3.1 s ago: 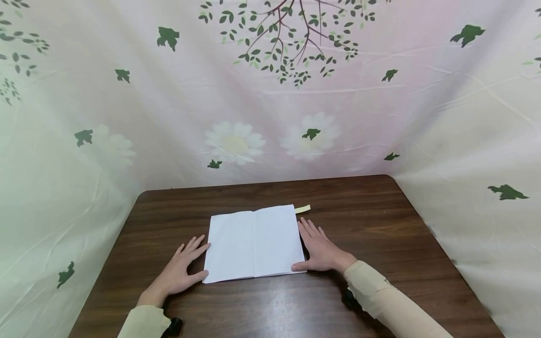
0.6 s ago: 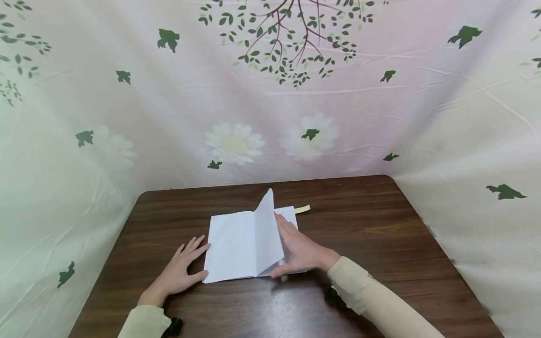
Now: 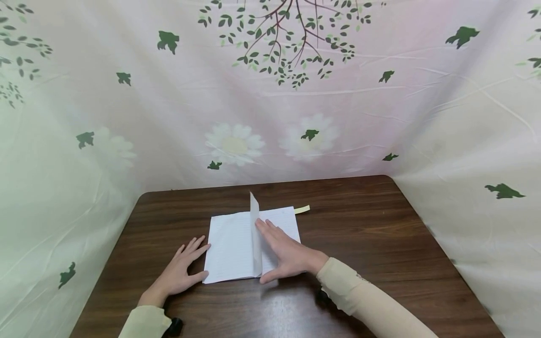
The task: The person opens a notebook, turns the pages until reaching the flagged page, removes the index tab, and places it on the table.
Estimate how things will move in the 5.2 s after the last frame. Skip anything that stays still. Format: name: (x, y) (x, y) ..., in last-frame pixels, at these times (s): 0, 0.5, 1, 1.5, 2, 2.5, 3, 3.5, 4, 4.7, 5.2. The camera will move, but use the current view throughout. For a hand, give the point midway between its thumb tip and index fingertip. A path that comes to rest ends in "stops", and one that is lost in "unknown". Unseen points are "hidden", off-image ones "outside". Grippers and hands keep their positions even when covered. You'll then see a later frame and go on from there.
right hand: (262, 253) (257, 264) (259, 267) (260, 268) unknown

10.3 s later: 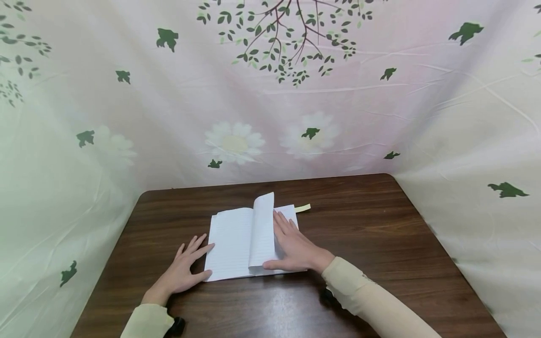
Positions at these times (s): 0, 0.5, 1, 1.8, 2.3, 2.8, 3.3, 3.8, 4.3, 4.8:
right hand: (270, 241) (257, 248) (254, 257) (268, 254) (277, 250) (288, 248) (293, 245) unknown

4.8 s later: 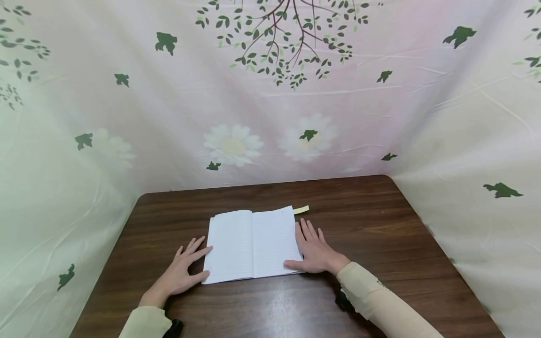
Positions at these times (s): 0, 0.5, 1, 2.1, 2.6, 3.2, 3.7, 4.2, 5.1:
right hand: (294, 244) (290, 244) (288, 244) (291, 247) (288, 246) (283, 246) (277, 247) (273, 254) (268, 260)

